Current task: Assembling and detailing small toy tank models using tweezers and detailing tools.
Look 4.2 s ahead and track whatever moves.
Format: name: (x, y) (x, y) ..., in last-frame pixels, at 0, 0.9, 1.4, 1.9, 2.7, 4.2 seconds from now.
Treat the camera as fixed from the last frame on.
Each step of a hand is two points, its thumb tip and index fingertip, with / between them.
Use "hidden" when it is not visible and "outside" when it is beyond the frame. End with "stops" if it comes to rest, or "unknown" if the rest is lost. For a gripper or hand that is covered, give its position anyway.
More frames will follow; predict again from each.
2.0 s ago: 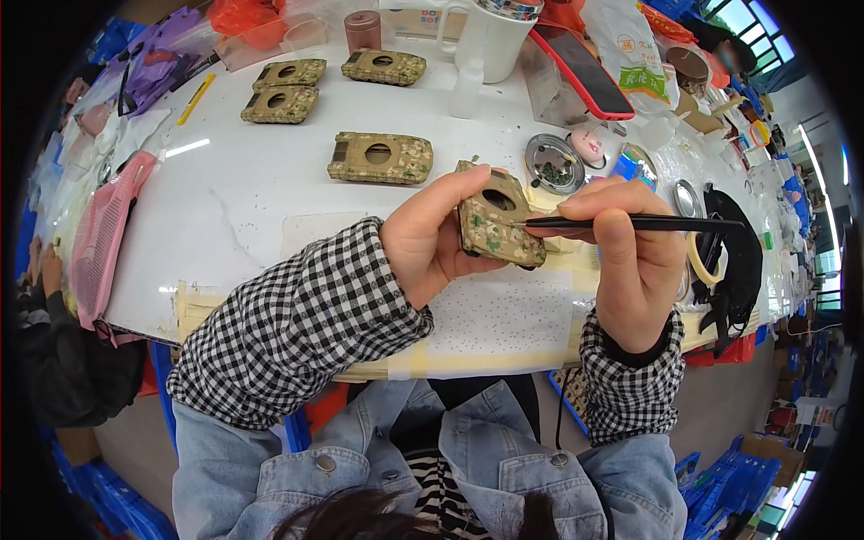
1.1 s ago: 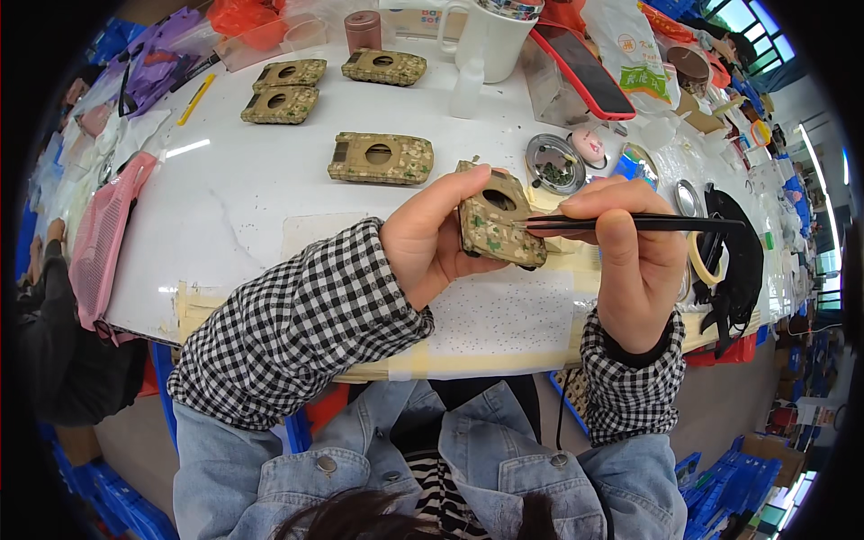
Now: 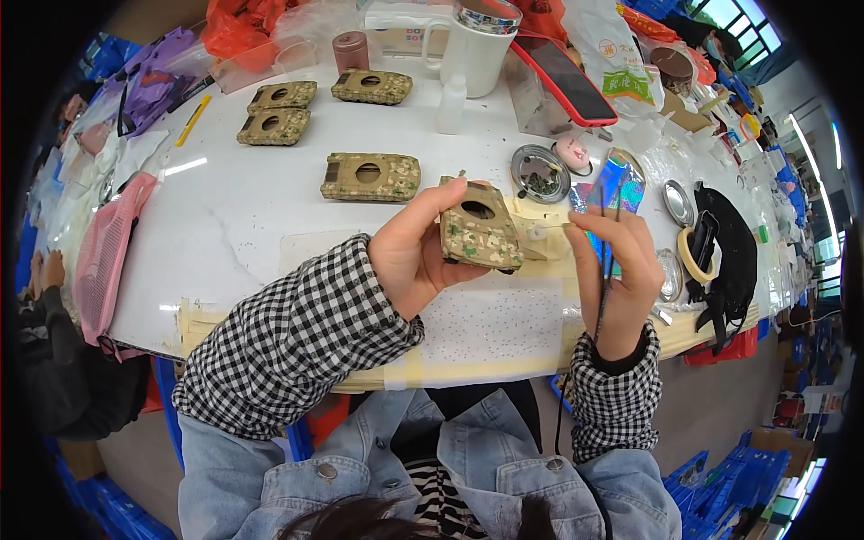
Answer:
camouflage toy tank hull: (479, 227) (481, 228) (481, 228) (472, 223) (455, 225) (457, 227)
black tweezers: (606, 263) (604, 246) (615, 245) (586, 252) (612, 312) (609, 307)
thin applicator stick with yellow end: (556, 225) (541, 224) (549, 218) (534, 219) stops
right hand: (573, 230)/(585, 221) (571, 216)/(561, 205) (582, 209)/(571, 199) (554, 225)/(565, 214) (596, 303)/(582, 301) (587, 297)/(576, 294)

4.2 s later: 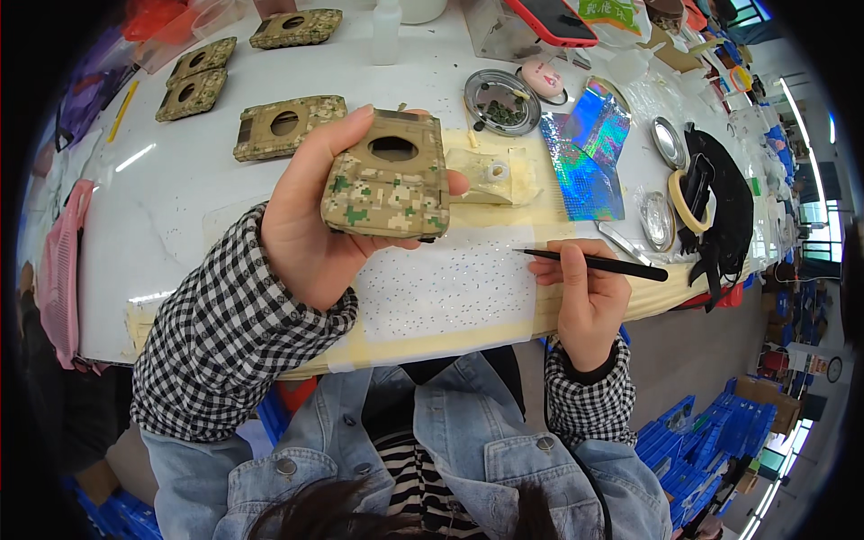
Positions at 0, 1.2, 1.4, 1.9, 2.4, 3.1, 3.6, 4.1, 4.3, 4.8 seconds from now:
camouflage toy tank hull: (389, 174) (409, 183) stops
black tweezers: (594, 262) (665, 257) (656, 256) (626, 236) (613, 236) (609, 240) (613, 236) stops
left hand: (353, 103)/(431, 118) (375, 110)/(442, 137) (378, 111)/(448, 144) (378, 112)/(449, 146) (377, 105)/(447, 153) (379, 106)/(449, 154) (383, 110)/(451, 143) stops
right hand: (567, 250)/(553, 246) (639, 249)/(610, 221) (567, 250)/(552, 210) (499, 240)/(503, 197) (493, 243)/(499, 200) (492, 251)/(501, 201) (498, 247)/(504, 198) unknown

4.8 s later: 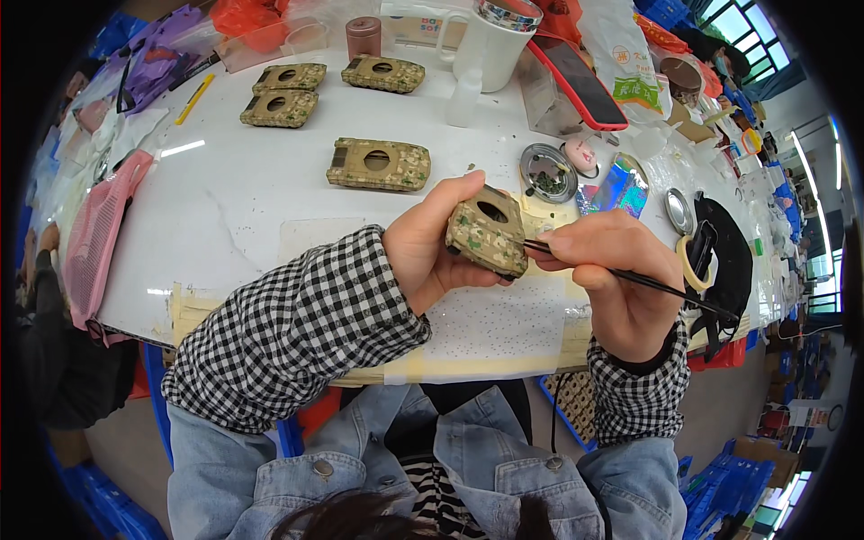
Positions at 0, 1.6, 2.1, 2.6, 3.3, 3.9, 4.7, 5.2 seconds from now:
right hand: (556, 274)/(563, 246) (557, 274)/(564, 247) (570, 268)/(570, 242) (577, 257)/(567, 240) (571, 261)/(566, 241) (566, 264)/(564, 243) (560, 275)/(563, 249) unknown

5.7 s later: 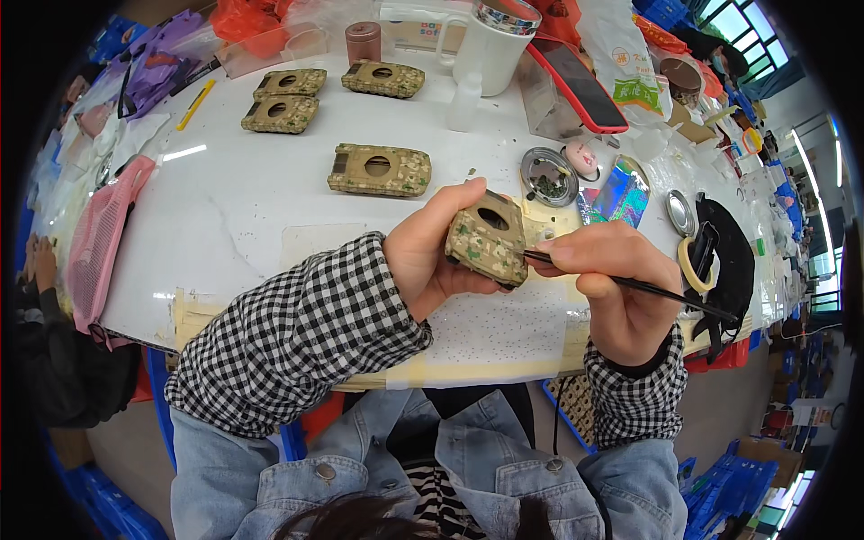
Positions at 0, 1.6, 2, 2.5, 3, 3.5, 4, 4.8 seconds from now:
camouflage toy tank hull: (487, 239) (486, 239) (485, 239) (470, 221) (467, 217) (477, 220) (476, 223) (483, 224)
black tweezers: (629, 282) (628, 280) (642, 278) (656, 250) (637, 248) (624, 262) (622, 231) (623, 246)
left hand: (476, 179)/(515, 211) (476, 179)/(515, 212) (475, 175)/(514, 210) (452, 169)/(493, 191) (448, 165)/(481, 177) (454, 165)/(494, 185) (453, 162)/(500, 196) (460, 165)/(505, 192)
right hand: (561, 285)/(563, 257) (560, 280)/(563, 258) (604, 279)/(587, 251) (640, 233)/(632, 221) (618, 235)/(617, 237) (574, 256)/(580, 212) (559, 237)/(551, 199) (553, 253)/(545, 220)

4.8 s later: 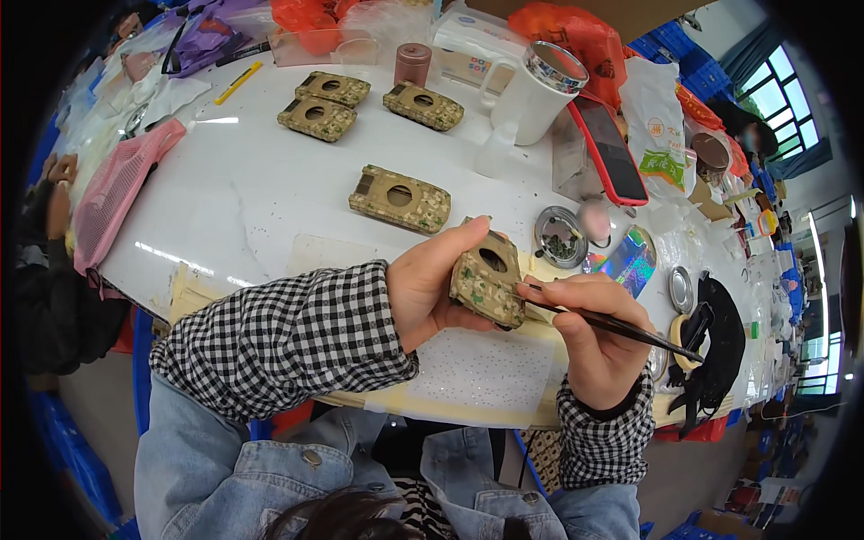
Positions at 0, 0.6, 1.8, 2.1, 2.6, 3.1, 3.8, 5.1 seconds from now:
black tweezers: (616, 325) hidden (612, 326) (611, 327) (611, 327) (612, 326) (612, 328) (641, 309)

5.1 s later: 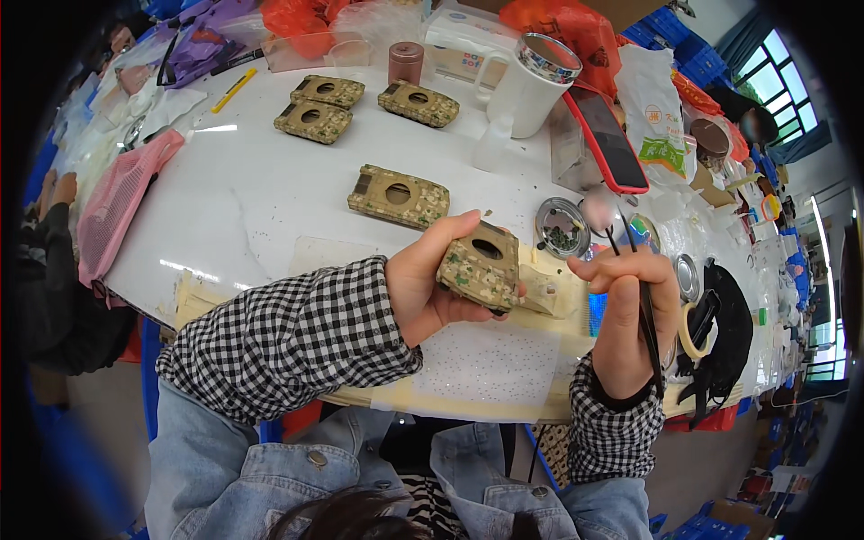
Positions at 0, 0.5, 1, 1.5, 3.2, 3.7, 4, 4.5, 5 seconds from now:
camouflage toy tank hull: (481, 265) (477, 259) (478, 261) (476, 262) (481, 276) (473, 261) (471, 240) (464, 230) (471, 231)
black tweezers: (644, 297) (607, 327) (586, 319) (622, 321) hidden (627, 324) (591, 327) (579, 518) (578, 534)
thin applicator stick with yellow end: hidden (553, 276) (544, 273) (577, 270) hidden (577, 289) (550, 275) (540, 275) (540, 275)
left hand: (467, 210)/(511, 243) (464, 204)/(508, 243) (463, 205)/(505, 243) (462, 208)/(507, 243) (476, 216)/(519, 261) (461, 202)/(510, 233) (450, 187)/(499, 214) (448, 177)/(496, 211) (451, 179)/(493, 213)
right hand: (619, 279)/(601, 262) (576, 297)/(585, 278) (558, 292)/(570, 278) (591, 285)/(604, 274) unknown

